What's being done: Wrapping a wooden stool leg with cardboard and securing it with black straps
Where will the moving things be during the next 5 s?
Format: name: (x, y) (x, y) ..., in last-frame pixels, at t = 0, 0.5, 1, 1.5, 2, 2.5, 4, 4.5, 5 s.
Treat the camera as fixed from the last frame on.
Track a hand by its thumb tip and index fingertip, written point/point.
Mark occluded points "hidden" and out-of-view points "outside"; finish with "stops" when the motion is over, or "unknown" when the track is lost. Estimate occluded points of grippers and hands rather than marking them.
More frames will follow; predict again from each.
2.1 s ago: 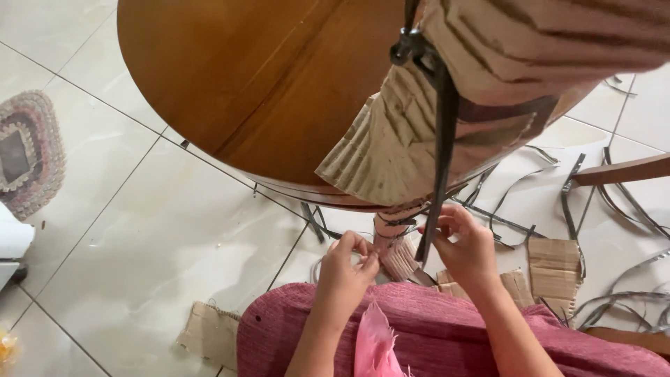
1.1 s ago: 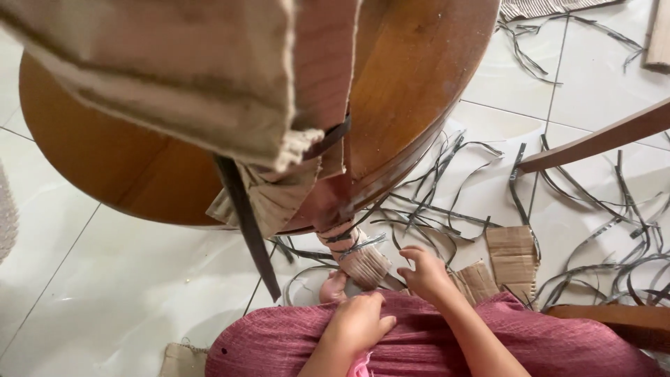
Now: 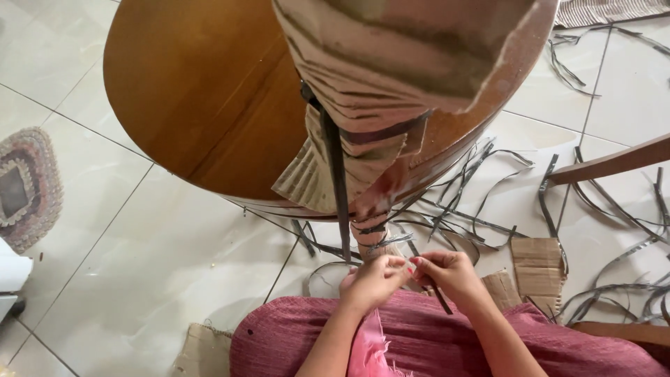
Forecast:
black plastic strap: (427, 276) (398, 217) (360, 253) (364, 268) (358, 233) (353, 225) (378, 239) (372, 239) (361, 232)
corrugated cardboard wrap: (376, 246) (376, 246) (376, 246) (374, 261) (371, 248) (370, 229) (358, 221) stops
left hand: (411, 268)/(404, 268) (354, 236)/(356, 211) (367, 260)/(373, 248) (366, 282)/(368, 291) (355, 258)/(357, 259) (349, 228)/(356, 222) (380, 244)/(379, 243) (371, 241)/(373, 240) (365, 233)/(361, 231)
right hand: (416, 261)/(411, 263) (402, 221)/(402, 222) (402, 245)/(396, 240) (397, 273)/(390, 269) (374, 262)/(387, 263) (366, 245)/(382, 243) (383, 252)/(379, 243) (379, 241)/(375, 241) (384, 248)/(370, 244)

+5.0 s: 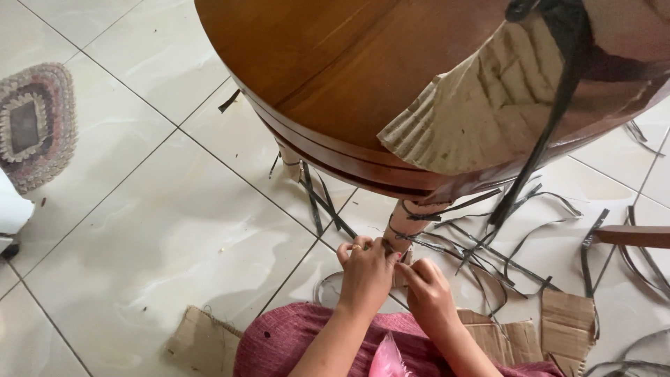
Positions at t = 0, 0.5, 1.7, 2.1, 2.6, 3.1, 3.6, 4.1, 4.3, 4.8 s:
black plastic strap: (392, 250) (396, 261) (419, 243) (418, 253) (414, 254) (410, 257) (408, 256) (396, 261) (388, 262) (395, 253)
left hand: (396, 253)/(392, 249) (401, 275)/(396, 273) (409, 266)/(409, 271) (413, 282)/(414, 258) (408, 259)/(410, 262) (408, 259)/(410, 261) (406, 261)/(411, 259) (390, 277)/(391, 261) (395, 263)/(382, 259) (400, 254)/(369, 250)
right hand: (413, 272)/(399, 265) (411, 271)/(404, 266) (420, 247)/(423, 246) (423, 265)/(422, 257) (409, 256)/(413, 251) (410, 251)/(409, 254) (406, 250)/(403, 250) (404, 257)/(401, 254) (403, 258)/(398, 257) (405, 262)/(404, 254)

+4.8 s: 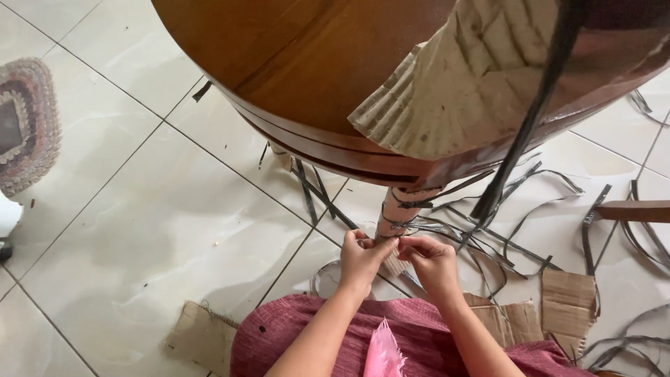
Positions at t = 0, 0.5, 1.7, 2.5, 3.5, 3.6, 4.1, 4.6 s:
left hand: (396, 240)/(366, 238) (393, 241)/(357, 234) (385, 255)/(380, 262) (389, 274)/(370, 261) (371, 262)/(361, 248) (378, 267)/(368, 258) (386, 271)/(379, 267) (399, 273)/(385, 262)
right hand: (402, 248)/(401, 241) (411, 236)/(423, 234) (402, 259)/(405, 242) (392, 261)/(395, 239) (423, 257)/(427, 251) (431, 250)/(439, 238) (423, 251)/(428, 250) (419, 253)/(422, 252)

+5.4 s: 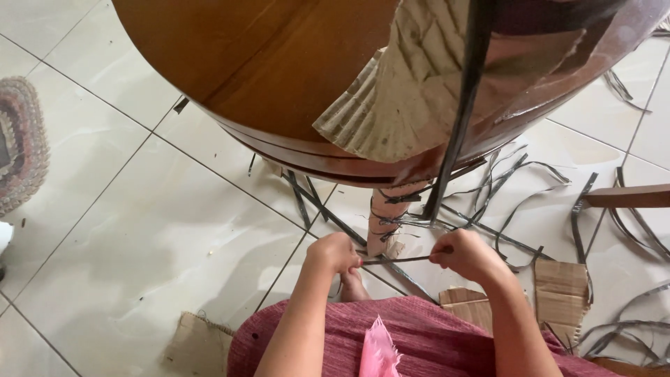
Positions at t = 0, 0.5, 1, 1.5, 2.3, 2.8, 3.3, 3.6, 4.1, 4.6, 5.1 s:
black plastic strap: (394, 260) (385, 238) (384, 236) (385, 237) (381, 248) (384, 256) (387, 262) (389, 262) (400, 271) (402, 255) (397, 251)
left hand: (355, 264)/(358, 266) (361, 225)/(344, 191) (366, 238)/(370, 236) (362, 255)/(361, 260) (380, 275)/(377, 274) (392, 317)/(397, 313) (365, 273)/(372, 257) (390, 264)/(398, 255) (391, 257)/(396, 259) (387, 260)/(391, 268) (389, 264)/(391, 266)
right hand: (434, 262)/(434, 259) (454, 217)/(453, 208) (406, 229)/(402, 223) (396, 241)/(396, 236) (386, 268)/(382, 254) (385, 272)/(373, 262) (395, 272)/(384, 270) (403, 276)/(393, 273) (419, 308)/(408, 308) (413, 266)/(410, 250) (395, 261)/(392, 258)

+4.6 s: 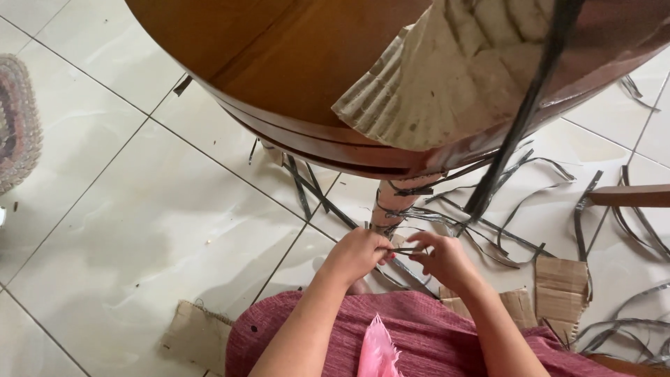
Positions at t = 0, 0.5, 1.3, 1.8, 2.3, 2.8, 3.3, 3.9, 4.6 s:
black plastic strap: (403, 250) (399, 247) (387, 268) (387, 251) (386, 252) (392, 259) (391, 243) (393, 238) (386, 234)
left hand: (388, 255)/(392, 264) (390, 260)/(392, 262) (383, 254)/(389, 260) (387, 268)/(386, 260) (399, 264)/(384, 262) (385, 277)/(380, 279) (382, 277)/(377, 279) (397, 250)/(390, 253) (377, 229)/(375, 230)
right hand: (414, 261)/(411, 246) (396, 256)/(393, 253) (390, 261)/(384, 265) (392, 255)/(388, 254) (398, 267)/(394, 267) (397, 249)/(398, 250) (403, 231)/(399, 230) (405, 241)/(403, 241) (396, 244)/(392, 235)

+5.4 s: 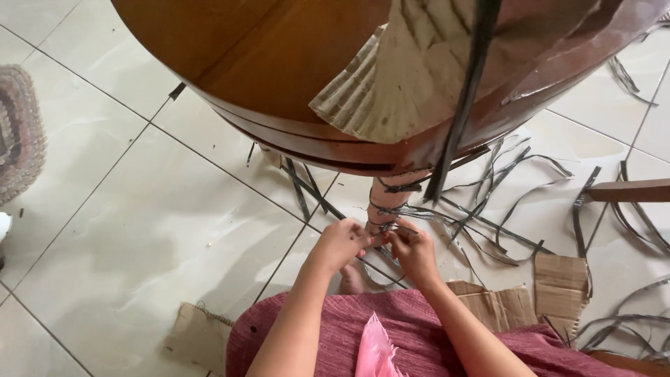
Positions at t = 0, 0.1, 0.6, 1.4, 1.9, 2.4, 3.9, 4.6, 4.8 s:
black plastic strap: (386, 230) (384, 234) (386, 235) (399, 232) (394, 234) (392, 245) (388, 244) (386, 245) (385, 238)
left hand: (373, 246)/(368, 249) (376, 249)/(369, 251) (382, 244)/(379, 251) (391, 241)/(387, 239) (396, 241)/(389, 237) (397, 246)/(389, 242) (392, 247)/(388, 244) (390, 249)/(384, 249) (392, 249)/(384, 252)
right hand: (389, 235)/(385, 232) (388, 236)/(386, 228) (400, 232)/(395, 226) (407, 232)/(408, 230) (387, 254)/(386, 259) (394, 242)/(394, 240) (391, 243)/(392, 244) (395, 241)/(397, 244) (400, 234)/(400, 235)

